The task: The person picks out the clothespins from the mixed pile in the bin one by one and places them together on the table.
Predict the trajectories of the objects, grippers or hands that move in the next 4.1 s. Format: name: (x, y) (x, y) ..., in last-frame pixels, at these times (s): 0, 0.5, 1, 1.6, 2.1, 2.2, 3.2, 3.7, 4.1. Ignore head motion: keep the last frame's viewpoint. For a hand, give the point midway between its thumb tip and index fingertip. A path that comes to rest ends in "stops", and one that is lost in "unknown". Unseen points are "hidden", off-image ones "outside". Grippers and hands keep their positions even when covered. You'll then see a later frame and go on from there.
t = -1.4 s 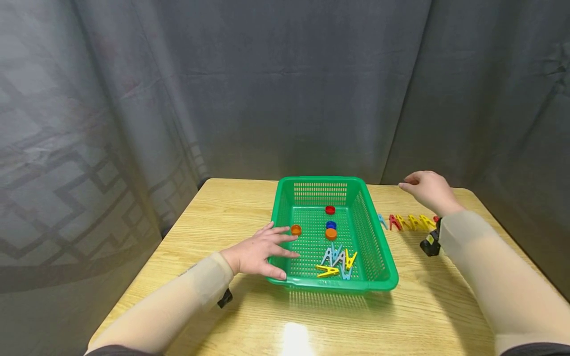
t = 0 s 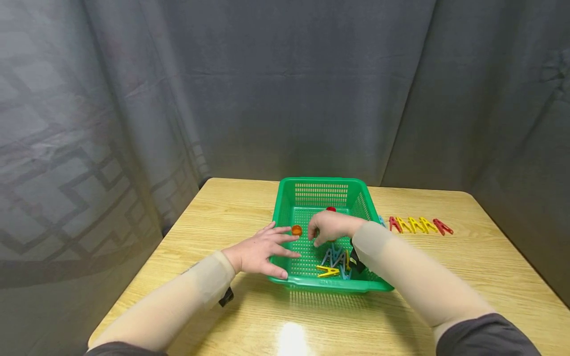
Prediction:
pale gray-blue clothespin: (328, 258) (328, 258) (325, 252) (322, 244) (316, 250) (316, 251) (311, 252) (305, 244) (305, 227)

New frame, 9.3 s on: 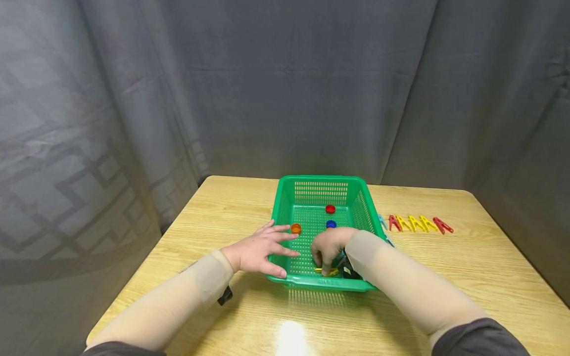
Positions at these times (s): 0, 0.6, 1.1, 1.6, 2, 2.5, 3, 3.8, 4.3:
yellow clothespin: (327, 271) (327, 271) (329, 275) (321, 261) (322, 260) (314, 253) (314, 253) (310, 244) (312, 230)
right hand: (325, 274) (328, 276) (334, 281) (320, 262) (326, 257) (322, 257) (326, 256) (321, 247) (323, 235)

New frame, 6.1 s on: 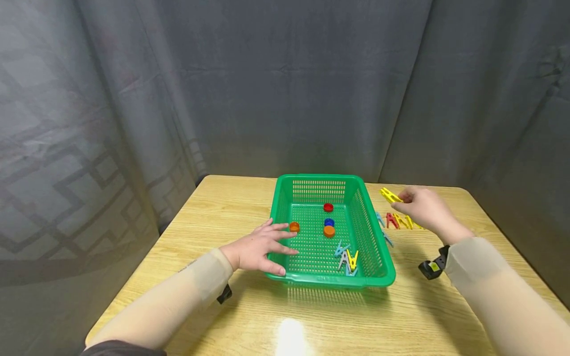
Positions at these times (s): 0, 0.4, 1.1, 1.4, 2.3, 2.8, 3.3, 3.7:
yellow clothespin: (391, 197) (399, 209) (397, 234) stops
right hand: (401, 206) (409, 217) (410, 246) (409, 248) (412, 243) (406, 218) (384, 199) (358, 202)

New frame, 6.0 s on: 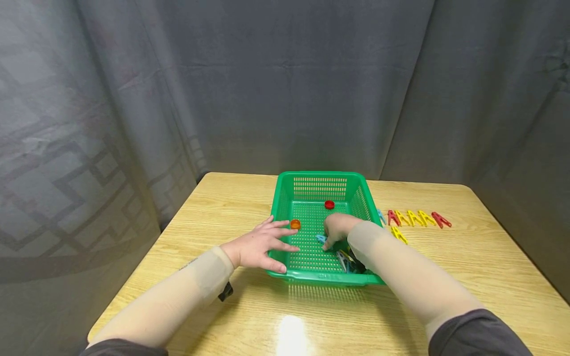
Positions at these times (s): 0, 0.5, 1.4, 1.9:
light blue clothespin: (322, 239) (323, 241) (318, 239) (320, 227)
right hand: (329, 246) (332, 249) (328, 241) (329, 230)

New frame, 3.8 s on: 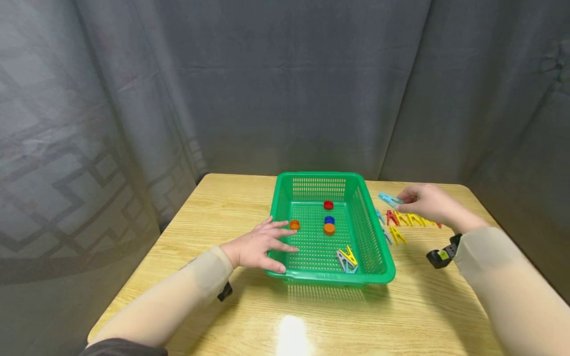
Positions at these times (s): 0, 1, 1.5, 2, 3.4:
light blue clothespin: (390, 201) (408, 231) (408, 234) (407, 235) hidden
right hand: (401, 208) (421, 239) (418, 244) (423, 239) (347, 206)

